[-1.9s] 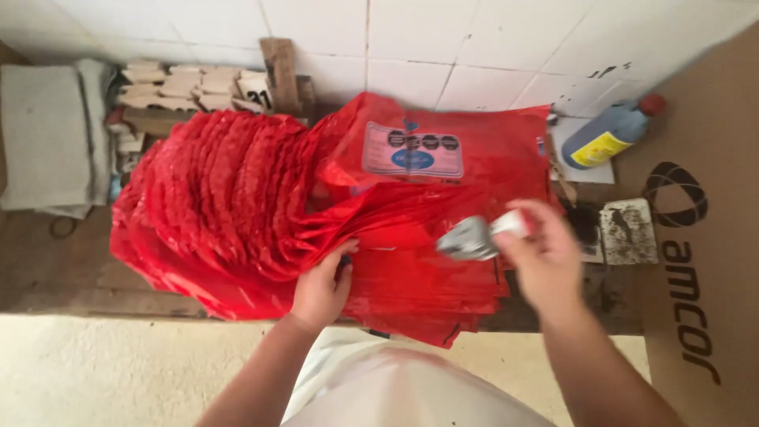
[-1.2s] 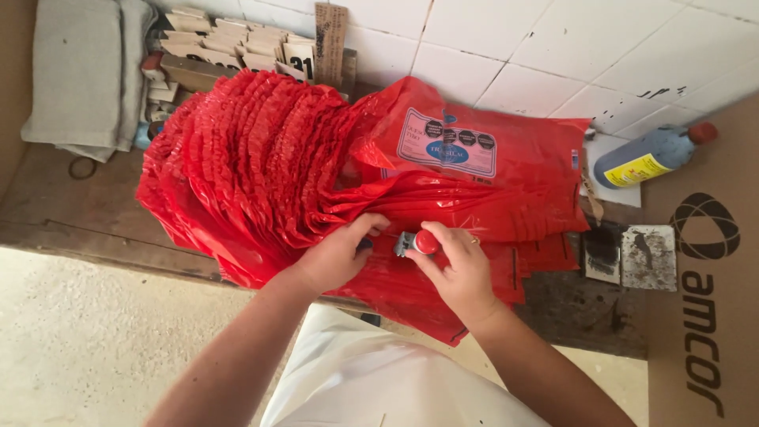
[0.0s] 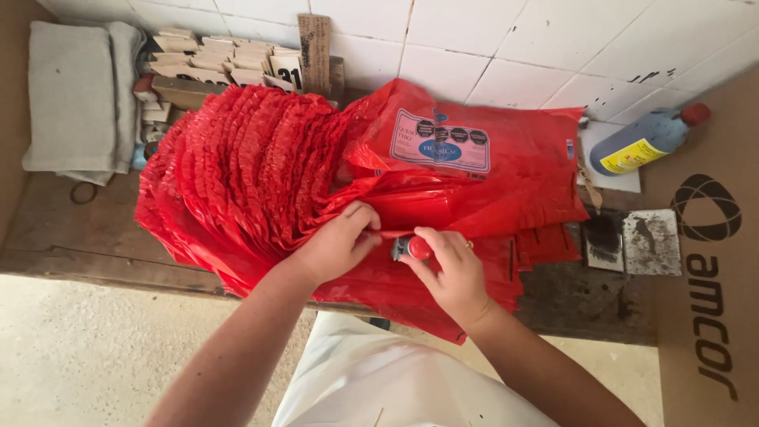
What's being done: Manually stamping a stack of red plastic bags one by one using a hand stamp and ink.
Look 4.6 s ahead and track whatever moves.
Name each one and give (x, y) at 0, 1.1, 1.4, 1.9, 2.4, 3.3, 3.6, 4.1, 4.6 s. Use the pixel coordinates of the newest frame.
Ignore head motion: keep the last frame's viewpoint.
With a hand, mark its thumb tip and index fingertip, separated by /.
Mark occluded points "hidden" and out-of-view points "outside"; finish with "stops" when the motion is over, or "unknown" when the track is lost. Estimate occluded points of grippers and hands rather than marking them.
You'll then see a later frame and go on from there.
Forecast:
hand stamp with red knob: (410, 248) (460, 253) (409, 248) (472, 226) (487, 249) (412, 222) (478, 225) (458, 273) (409, 227)
left hand: (375, 240)/(376, 229) (378, 239)/(371, 250) (376, 232)/(374, 226) (374, 257)/(375, 252) (375, 253)/(377, 249) (375, 228)/(373, 215) (366, 233)/(367, 233) (377, 233)/(376, 226) (369, 234)/(378, 218)
right hand: (404, 257)/(415, 229) (466, 262)/(486, 228) (402, 257)/(412, 230) (483, 227)/(500, 196) (502, 252)/(519, 221) (405, 222)/(415, 196) (488, 228)/(507, 198) (465, 280)/(480, 247) (403, 230)/(411, 199)

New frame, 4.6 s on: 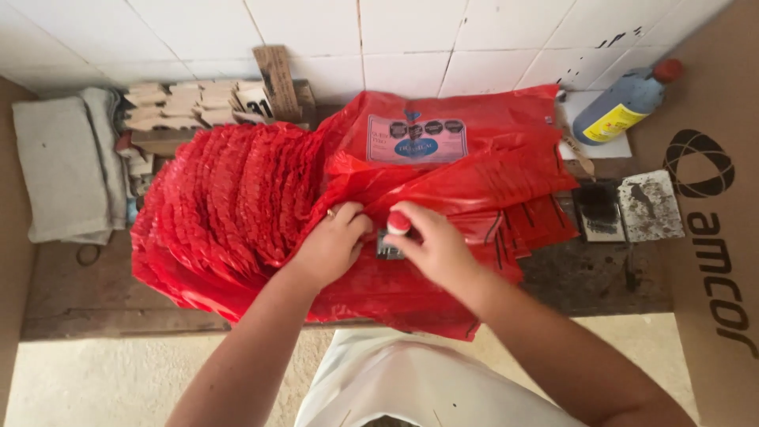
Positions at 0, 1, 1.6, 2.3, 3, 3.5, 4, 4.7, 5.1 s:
hand stamp with red knob: (394, 235) (620, 188) (631, 182) (421, 268) (386, 244) (449, 246) (406, 276) (438, 238) (398, 278)
left hand: (361, 245)/(367, 228) (356, 282)/(361, 248) (358, 263)/(358, 262) (352, 245)/(349, 240) (350, 244)/(344, 234) (357, 270)/(358, 258) (354, 248)/(353, 244) (356, 280)/(361, 261) (350, 258)/(355, 252)
right hand: (388, 238)/(391, 207) (624, 181)/(645, 152) (646, 181)/(672, 161) (422, 275)/(431, 237) (383, 252)/(385, 223) (462, 249)/(477, 211) (408, 286)/(415, 253) (452, 241)/(462, 202) (395, 290)/(399, 256)

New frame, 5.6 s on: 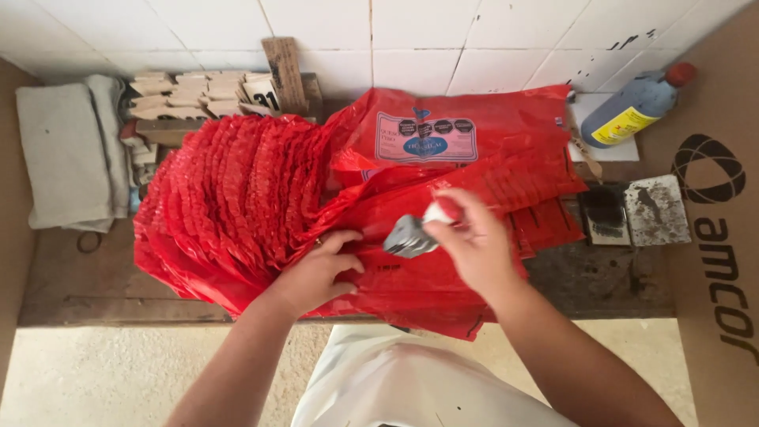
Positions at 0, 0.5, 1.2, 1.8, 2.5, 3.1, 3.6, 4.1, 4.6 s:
hand stamp with red knob: (422, 228) (468, 256) (437, 265) (404, 229) (394, 264) (641, 182) (632, 197) (632, 185) (404, 262)
left hand: (355, 290)/(363, 270) (356, 270)/(358, 266) (355, 253)/(355, 251) (357, 279)/(361, 263) (358, 258)/(359, 253) (359, 283)/(360, 267) (360, 273)/(360, 267) (359, 261)/(355, 262) (355, 249)/(351, 244)
right hand: (430, 223)/(442, 190) (484, 256)/(494, 220) (445, 270)/(459, 230) (402, 232)/(410, 200) (390, 273)/(391, 245) (652, 187)/(687, 161) (634, 198)/(658, 174) (650, 186)/(675, 162) (398, 274)/(402, 243)

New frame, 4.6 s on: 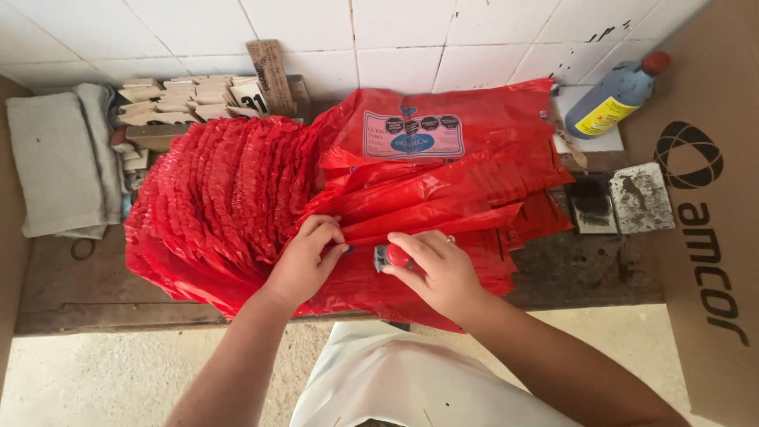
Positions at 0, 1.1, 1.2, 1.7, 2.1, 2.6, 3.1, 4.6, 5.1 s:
hand stamp with red knob: (391, 256) (461, 246) (457, 248) (431, 265) (457, 247) (436, 256) (393, 230) (627, 178) (615, 177)
left hand: (344, 246)/(341, 241) (361, 275)/(365, 258) (364, 277)/(366, 261) (362, 255)/(361, 248) (351, 267)/(356, 256) (353, 256)/(354, 249) (354, 279)/(356, 261) (350, 253)/(343, 250) (348, 282)/(346, 245)
right hand: (386, 268)/(388, 238) (475, 243)/(485, 212) (474, 246)/(482, 215) (439, 270)/(447, 236) (466, 250)/(478, 218) (445, 259)/(454, 225) (387, 230)/(391, 202) (631, 181)/(652, 151) (625, 180)/(637, 154)

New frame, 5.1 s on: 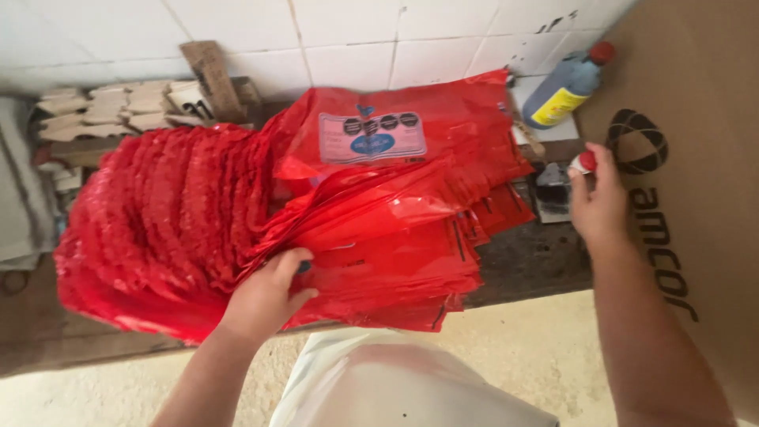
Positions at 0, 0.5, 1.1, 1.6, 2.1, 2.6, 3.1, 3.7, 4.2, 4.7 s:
hand stamp with red knob: (567, 170) (511, 195) (340, 264) (404, 231) (393, 264) (349, 235) (349, 269) (385, 220) (334, 263) (521, 165)
left hand: (312, 295)/(308, 258) (311, 282)/(313, 281) (302, 257)/(301, 253) (317, 293)/(320, 256) (307, 261)/(307, 256) (314, 291)/(317, 272) (308, 261)/(307, 257) (315, 278)/(310, 270) stops
right hand: (576, 172)/(585, 146) (529, 201)/(548, 167) (336, 274)/(333, 245) (419, 234)/(429, 195) (401, 271)/(410, 231) (348, 236)/(349, 204) (350, 280)/(349, 245) (400, 214)/(406, 177) (332, 273)/(327, 245) (534, 171)/(553, 140)

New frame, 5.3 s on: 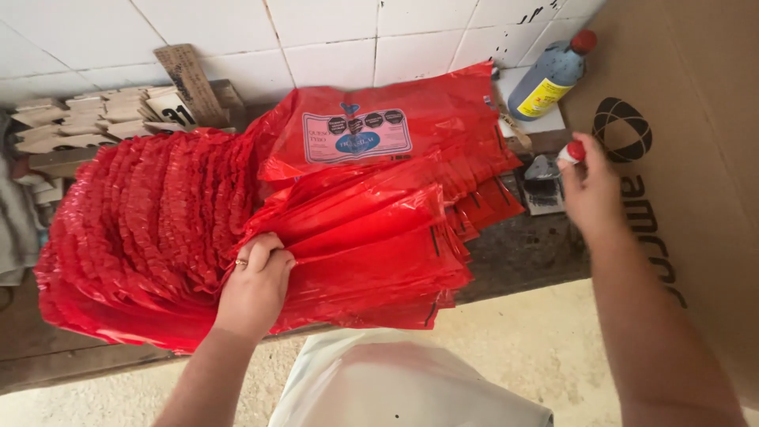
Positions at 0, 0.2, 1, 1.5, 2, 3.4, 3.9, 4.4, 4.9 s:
hand stamp with red knob: (556, 161) (553, 161) (316, 255) (373, 229) (324, 245) (553, 158) (443, 224) (312, 262) (379, 240)
left hand: (288, 263)/(289, 263) (286, 261)/(285, 257) (288, 258)/(280, 254) (296, 278)/(295, 271) (284, 276)/(289, 269) (297, 297)/(295, 278) (284, 271)/(284, 261) (280, 257)/(274, 255) (300, 293)/(299, 262)
right hand: (564, 163)/(572, 137) (562, 161)/(569, 135) (314, 266)/(307, 236) (390, 234)/(394, 192) (323, 253)/(316, 221) (561, 161)/(572, 135) (459, 219)/(470, 182) (312, 273)/(305, 246) (391, 244)/(397, 202)

